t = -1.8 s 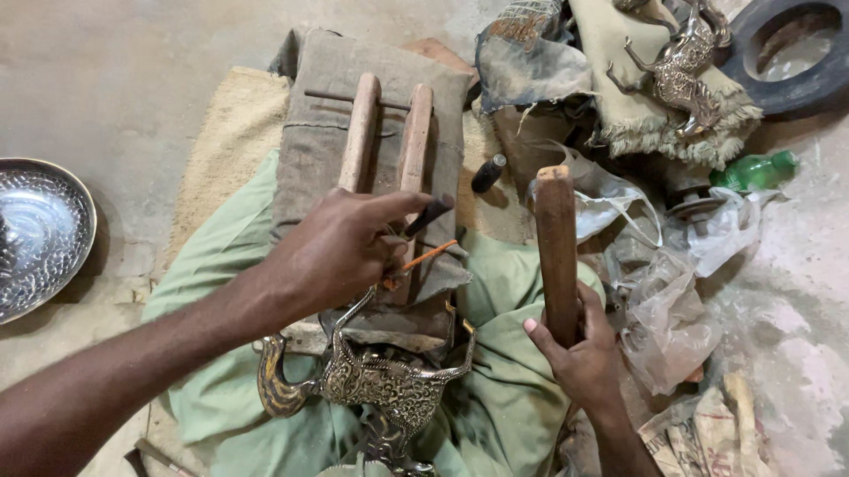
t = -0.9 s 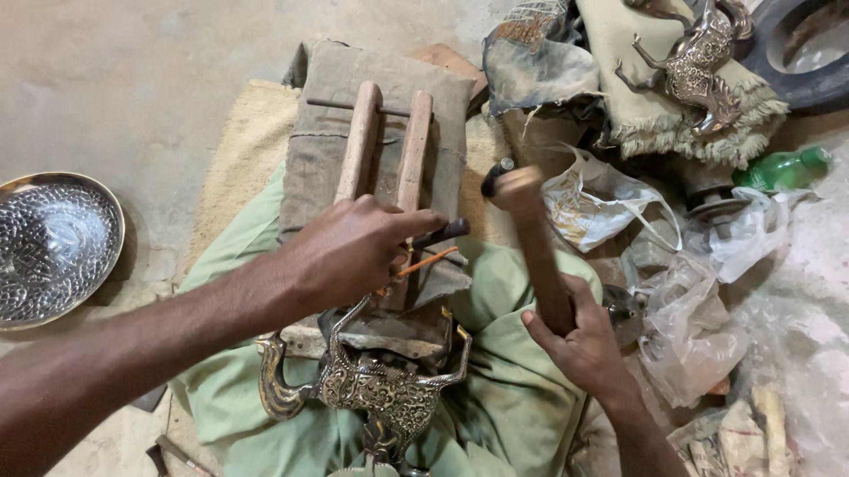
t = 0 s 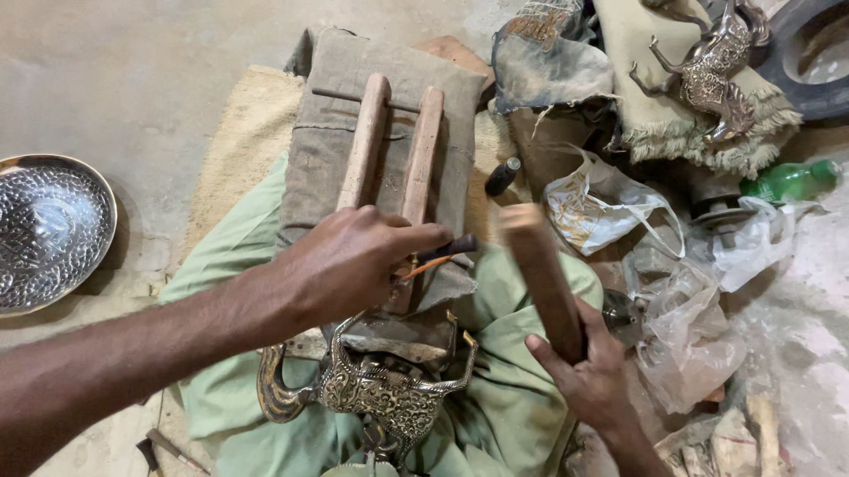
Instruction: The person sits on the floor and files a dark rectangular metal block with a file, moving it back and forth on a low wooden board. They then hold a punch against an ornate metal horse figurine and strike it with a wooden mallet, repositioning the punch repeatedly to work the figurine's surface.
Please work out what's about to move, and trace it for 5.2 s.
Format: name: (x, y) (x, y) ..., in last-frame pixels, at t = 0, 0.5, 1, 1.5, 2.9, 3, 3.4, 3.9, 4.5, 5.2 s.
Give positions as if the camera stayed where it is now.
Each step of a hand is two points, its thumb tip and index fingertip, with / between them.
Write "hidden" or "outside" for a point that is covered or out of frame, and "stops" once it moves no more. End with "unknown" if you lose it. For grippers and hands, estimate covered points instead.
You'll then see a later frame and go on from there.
wooden mallet stick: (545, 281) (518, 338) (522, 326) (541, 288) (536, 203) (534, 218) (608, 215) (582, 322) (558, 307) (566, 256)
dark metal punch: (447, 249) (457, 277) (458, 254) (460, 262) (398, 223) (411, 228) (429, 233) (463, 275) (465, 266) (449, 243)
left hand: (386, 267)/(449, 239) (407, 267)/(468, 273) (396, 247)/(468, 249) (398, 254)/(477, 246) (384, 252)/(401, 198) (377, 254)/(413, 200) (379, 261)/(435, 214) (412, 265)/(483, 260) (437, 273)/(484, 270) (402, 252)/(465, 235)
right hand: (532, 337)/(559, 310) (498, 377)/(527, 358) (505, 367)/(537, 336) (535, 316)/(563, 293) (604, 270)/(605, 202) (592, 274)/(599, 209) (589, 298)/(606, 240) (545, 352)/(574, 341) (537, 350)/(581, 322) (589, 291)/(615, 256)

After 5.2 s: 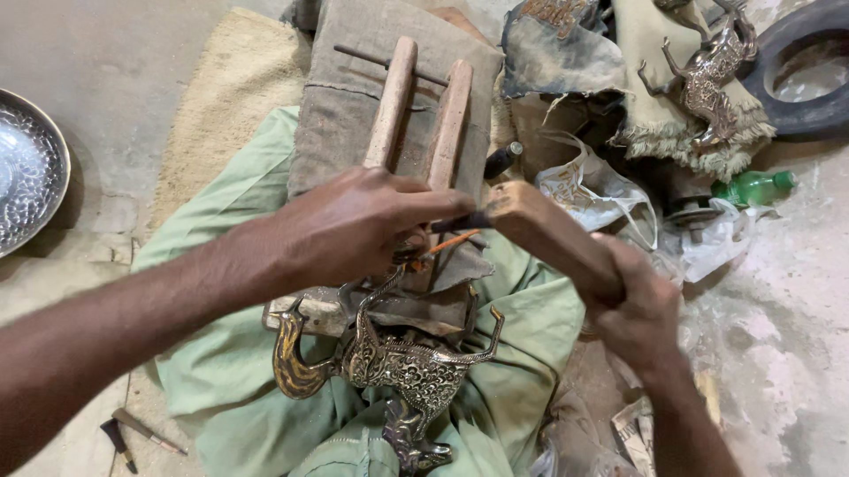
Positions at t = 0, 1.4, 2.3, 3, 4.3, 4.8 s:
wooden mallet stick: (557, 242) (679, 131) (592, 321) (677, 246) (519, 153) (676, 142)
dark metal punch: (459, 223) (433, 201) (489, 283) (477, 227) (392, 208) (439, 210)
left hand: (409, 229)/(477, 216) (408, 230)/(442, 179) (455, 263)/(486, 267) (421, 220)/(495, 206) (397, 226)/(394, 182) (400, 227)/(444, 192)
right hand: (576, 276)/(605, 244) (634, 229)/(668, 179) (594, 310)/(613, 308) (622, 260)/(661, 239) (620, 165)/(611, 85) (684, 220)/(727, 174)

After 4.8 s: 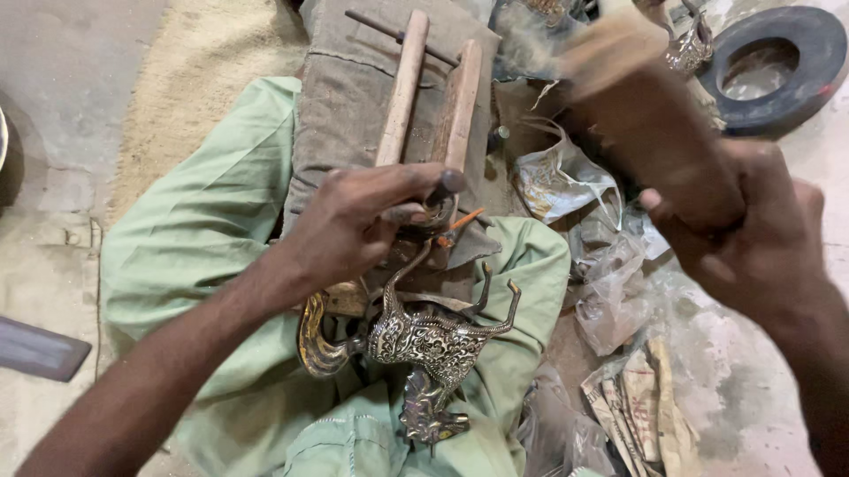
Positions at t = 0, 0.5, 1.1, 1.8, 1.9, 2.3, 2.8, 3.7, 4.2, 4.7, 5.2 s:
wooden mallet stick: (657, 130) (598, 261) (592, 260) (584, 194) (679, 140) (516, 90) (526, 108) (588, 272) (602, 206) (535, 118) (484, 91)
dark metal punch: (443, 189) (488, 242) (478, 243) (461, 209) (460, 189) (387, 172) (391, 177) (408, 183) (418, 186) (405, 185) (371, 181)
left hand: (400, 207)/(452, 171) (424, 232)/(500, 229) (445, 242)/(498, 231) (425, 223)/(486, 189) (433, 218)/(474, 180) (393, 200)/(397, 145) (397, 209)/(401, 170) (406, 238)/(467, 224) (407, 208)/(433, 183) (383, 207)/(411, 181) (384, 210)/(375, 171)
right hand: (661, 201)/(700, 160) (638, 254)/(660, 247) (638, 247)/(660, 240) (649, 198)/(658, 165) (654, 195)/(693, 163) (647, 148)/(624, 59) (641, 161)/(626, 63) (648, 196)/(677, 188) (678, 182)/(697, 160) (651, 161)/(650, 97) (606, 88)/(554, 38)

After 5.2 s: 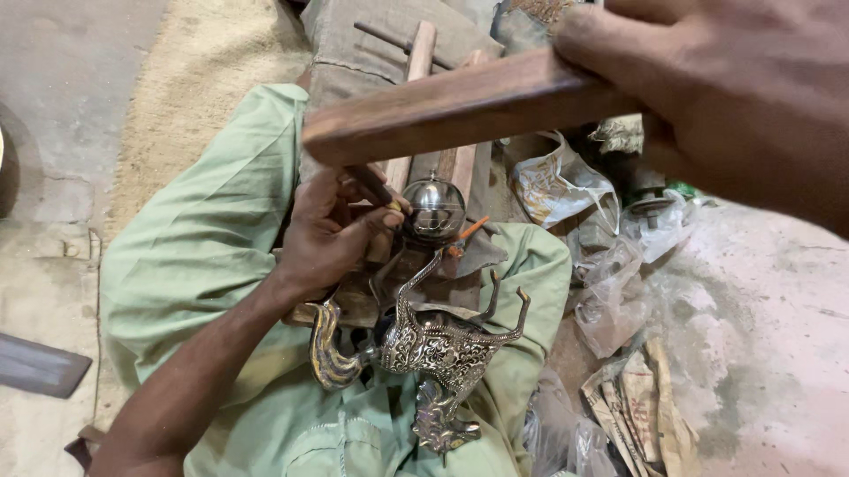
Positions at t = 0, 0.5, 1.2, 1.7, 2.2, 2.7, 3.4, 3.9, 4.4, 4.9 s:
wooden mallet stick: (491, 101) (559, 129) (488, 174) (528, 161) (506, 193) (511, 171) (517, 137) (501, 145) (521, 152) (508, 186)
dark metal punch: (374, 188) (387, 173) (394, 187) (399, 197) (401, 208) (361, 194) (366, 200) (373, 203) hidden hidden
left hand: (387, 217)/(378, 178) (404, 219)/(398, 155) (359, 231)/(398, 171) (360, 230)/(395, 170) (361, 236)/(409, 177) (376, 215)/(358, 166) (378, 216)/(364, 178) (383, 220)/(369, 177) (382, 221)/(377, 192) (387, 225)/(389, 185)
right hand: (612, 98)/(562, 49) (570, 226)/(600, 180) (560, 181)/(569, 161) (567, 210)/(580, 182) (567, 214)/(583, 202) (561, 224)/(582, 185) (589, 145)/(588, 86) (601, 154)/(611, 129) (600, 185)/(609, 151) (611, 205)/(617, 175)

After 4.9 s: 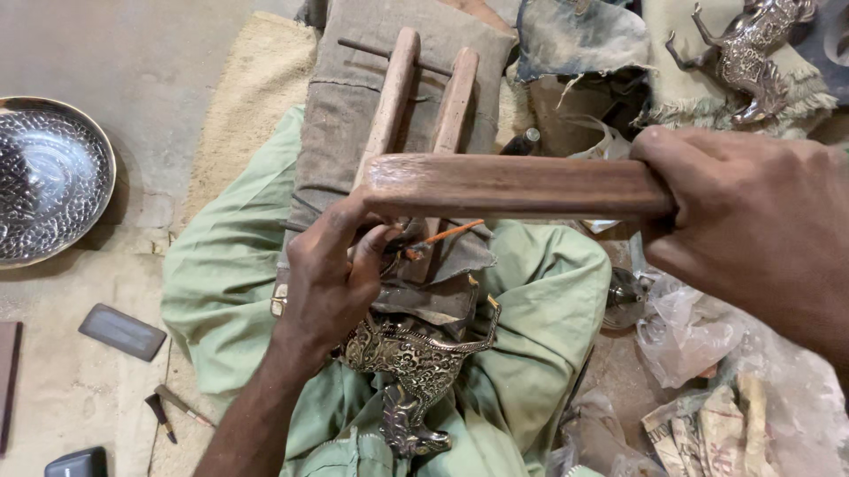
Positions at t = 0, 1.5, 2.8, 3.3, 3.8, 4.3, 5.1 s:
wooden mallet stick: (524, 187) (350, 78) (489, 180) (492, 199) (470, 114) (427, 90) (531, 140)
dark metal punch: hidden (332, 205) (337, 221) (334, 210) (332, 199) (329, 208) hidden
left hand: (385, 228)/(379, 191) (370, 222)/(332, 191) (365, 227)/(331, 192) (363, 232)/(347, 207) (368, 218)/(336, 181) (368, 223)/(334, 201) (364, 226)/(331, 192)
right hand: (648, 206)/(654, 170) (555, 133)/(506, 55) (602, 201)/(546, 119) (609, 224)/(578, 151) (570, 113)/(547, 45) (538, 62)/(524, 12) (567, 125)/(567, 87)

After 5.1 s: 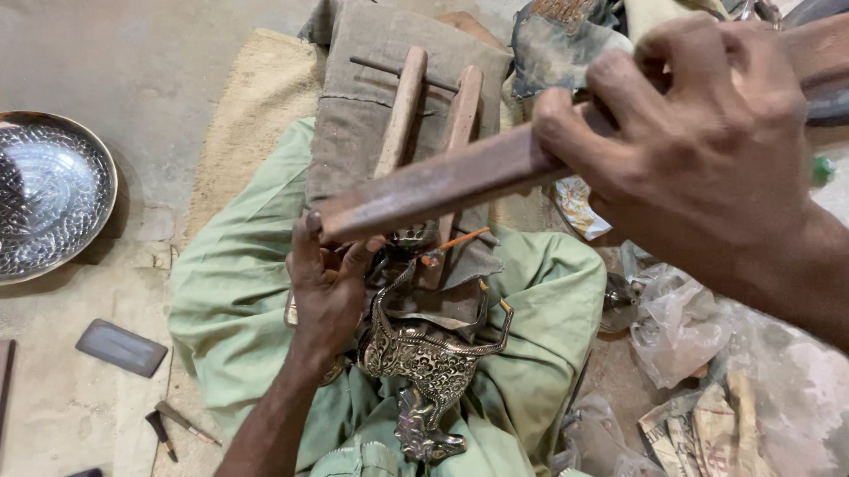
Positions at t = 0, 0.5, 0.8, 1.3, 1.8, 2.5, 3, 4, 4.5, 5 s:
wooden mallet stick: (537, 152) (521, 206) (517, 185) (549, 166) (538, 174) (532, 172) (537, 165) (513, 182) (538, 230) (547, 242)
left hand: (370, 236)/(338, 204) (383, 232)/(401, 205) (393, 233)/(404, 209) (409, 230)/(415, 204) (410, 231)/(416, 203) (401, 234)/(415, 210) (401, 234)/(410, 205) (402, 237)/(412, 220) (396, 243)/(408, 226) (396, 257)/(403, 221)
right hand: (571, 138)/(571, 103) (633, 215)/(615, 158) (601, 185)/(591, 124) (686, 183)/(674, 118) (650, 170)/(640, 98) (654, 161)/(632, 102) (648, 178)/(637, 114) (662, 211)/(660, 138) (668, 251)/(634, 175) (681, 270)/(650, 196)

